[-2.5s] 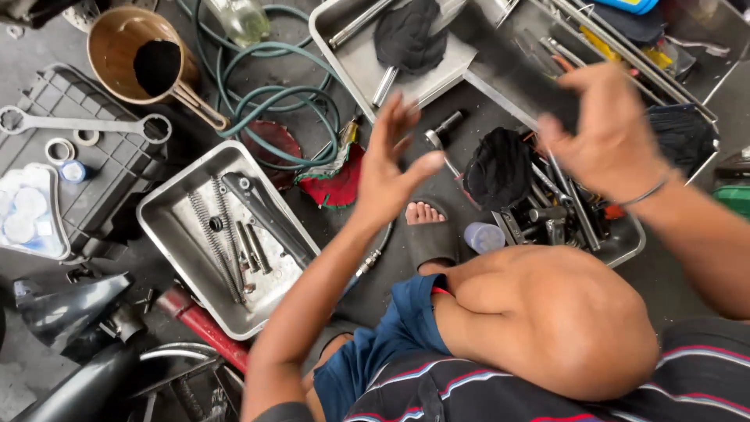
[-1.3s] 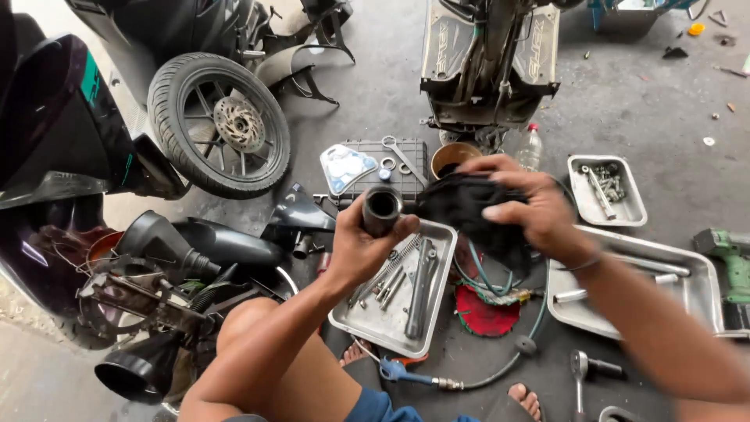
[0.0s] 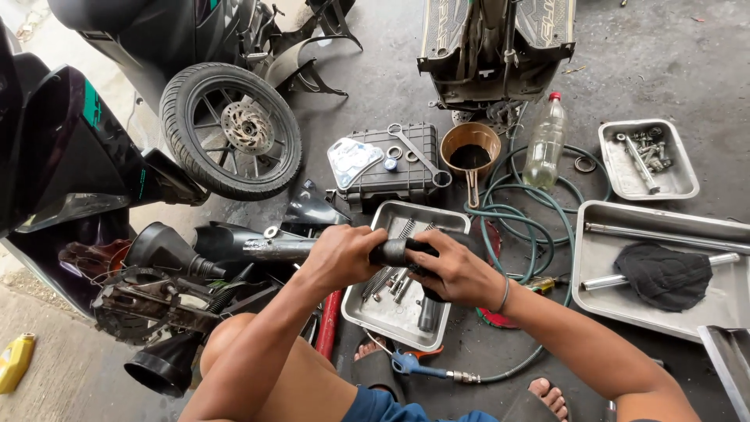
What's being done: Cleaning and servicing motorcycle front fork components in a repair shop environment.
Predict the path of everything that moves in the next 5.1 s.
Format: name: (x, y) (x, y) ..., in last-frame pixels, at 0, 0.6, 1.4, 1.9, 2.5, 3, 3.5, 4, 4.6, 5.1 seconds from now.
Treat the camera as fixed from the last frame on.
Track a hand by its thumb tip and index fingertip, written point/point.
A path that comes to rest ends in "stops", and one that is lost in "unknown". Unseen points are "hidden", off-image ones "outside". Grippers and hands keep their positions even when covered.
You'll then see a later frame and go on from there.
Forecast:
dark fork outer tube: (334, 250) (341, 239) (339, 242) (367, 274) (355, 279) (345, 284) (344, 298) (351, 304) (348, 268) (325, 242)
black cleaning rag: (424, 258) (419, 251) (411, 269) (442, 287) (443, 242) (443, 252) (437, 270) (430, 269) (413, 323) (439, 283)
left hand: (380, 265)/(380, 244) (368, 249)/(370, 230) (367, 255)/(371, 243) (381, 300)/(373, 291) (367, 310)/(360, 298) (359, 315)/(352, 294) (363, 323)/(359, 305) (361, 325)/(363, 307) (371, 286)/(362, 265) (351, 249)/(341, 238)
right hand: (409, 272)/(401, 254) (404, 258)/(397, 242) (389, 269)/(400, 266) (390, 293)/(400, 281) (386, 275)/(383, 276) (393, 291)/(395, 291) (393, 305)/(397, 300) (389, 313)/(390, 311) (375, 287)/(382, 280) (435, 252)/(408, 221)

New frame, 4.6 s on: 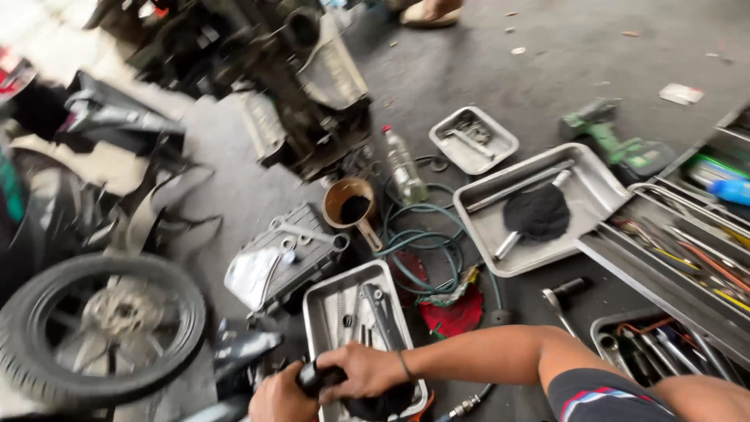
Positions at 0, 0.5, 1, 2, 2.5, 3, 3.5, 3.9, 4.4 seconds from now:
dark fork outer tube: (293, 387) (251, 381) (261, 371) (262, 375) (249, 390) (251, 385) (228, 404) outside (264, 408)
black cleaning rag: (375, 401) (368, 351) (328, 334) (348, 330) (318, 306) (370, 371) (392, 300) (370, 320) (320, 358)
left hand: (325, 389)/(305, 374) (282, 369)/(266, 365) (301, 352)/(277, 331) (292, 341)/(281, 351) (289, 352)/(285, 356) (297, 360)/(296, 352) (267, 365)/(267, 376) (289, 421)/outside (302, 392)/(295, 388)
right hand: (321, 393)/(325, 379) (348, 327)/(313, 312) (330, 318)/(322, 304) (331, 321)/(323, 297) (311, 359)/(297, 353) (325, 345)/(324, 358) (356, 274)/(366, 295) (331, 305)/(346, 320) (328, 383)/(313, 369)

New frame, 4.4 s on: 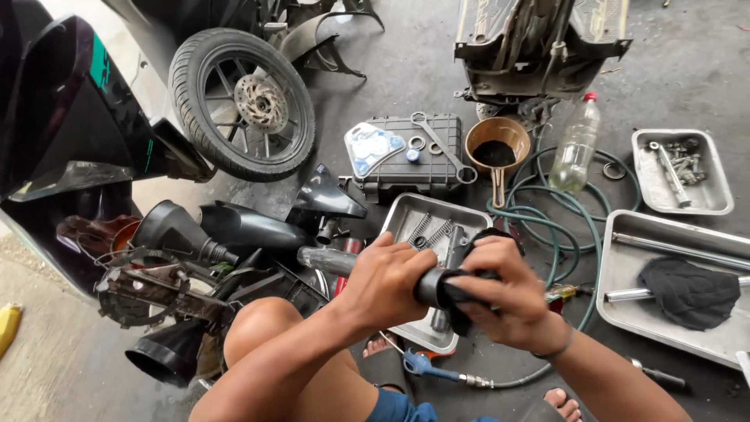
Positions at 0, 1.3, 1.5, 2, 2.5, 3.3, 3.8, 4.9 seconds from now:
dark fork outer tube: (381, 273) (397, 275) (372, 252) (376, 241) (371, 251) (398, 274) (382, 200) (370, 223)
black cleaning rag: (475, 275) (444, 301) (451, 303) (449, 305) (457, 320) (450, 301) (491, 267) (438, 277)
left hand: (416, 285)/(419, 278) (420, 310)/(418, 291) (421, 281)/(415, 266) (419, 262)/(417, 250) (424, 281)/(413, 266) (418, 297)/(415, 280) (401, 207)/(407, 188) (398, 252)/(409, 228)
right hand: (470, 301)/(458, 278) (429, 302)/(443, 299) (426, 280)/(444, 279) (420, 262)/(435, 263) (425, 276)/(438, 283) (419, 287)/(431, 284) (489, 231)/(474, 237) (421, 247)/(425, 245)

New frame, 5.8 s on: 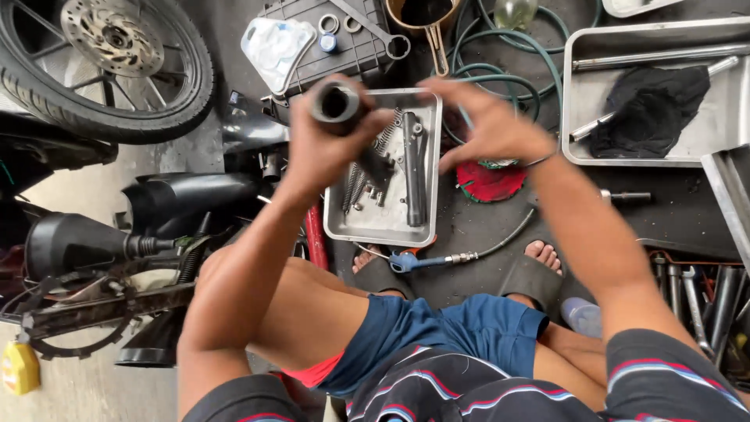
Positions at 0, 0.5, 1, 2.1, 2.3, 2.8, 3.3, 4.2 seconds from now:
dark fork outer tube: (352, 131) (431, 135) (439, 128) (392, 123) (389, 121) (391, 155) (387, 179) (334, 136)
small black oil seal ring: (367, 142) (367, 142) (382, 82) (385, 84) (382, 76) (380, 128) (372, 166) hidden
left hand: (387, 124)/(369, 105) (361, 138)/(371, 128) (387, 95)/(391, 70) (379, 93)/(383, 68) (378, 87)/(386, 46) (400, 154)/(410, 99) (399, 178)/(400, 130) (296, 75)/(307, 52)
right hand: (442, 157)/(439, 84) (426, 163)/(440, 152) (441, 145)/(450, 139) (395, 153)/(398, 147) (371, 163)/(376, 152) (368, 191)/(376, 129) (369, 212)/(370, 171) (387, 155)/(378, 64)

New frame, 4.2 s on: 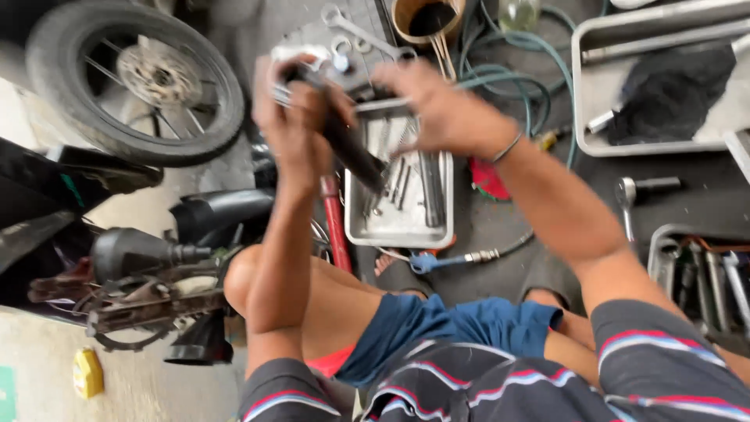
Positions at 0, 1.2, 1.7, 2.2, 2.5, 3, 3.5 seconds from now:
dark fork outer tube: (334, 129) hidden hidden (253, 76) (279, 78) (367, 129) (365, 135)
small black oil seal ring: hidden hidden hidden (227, 39) (261, 48) (393, 96) (400, 94)
ball-peen hammer: hidden (737, 364) (746, 361) outside outside (425, 90) (406, 112)
right hand: (393, 151)/(379, 68) (699, 176)/(711, 200) (748, 369)/outside outside outside (448, 110)/(454, 43) (428, 123)/(430, 64)

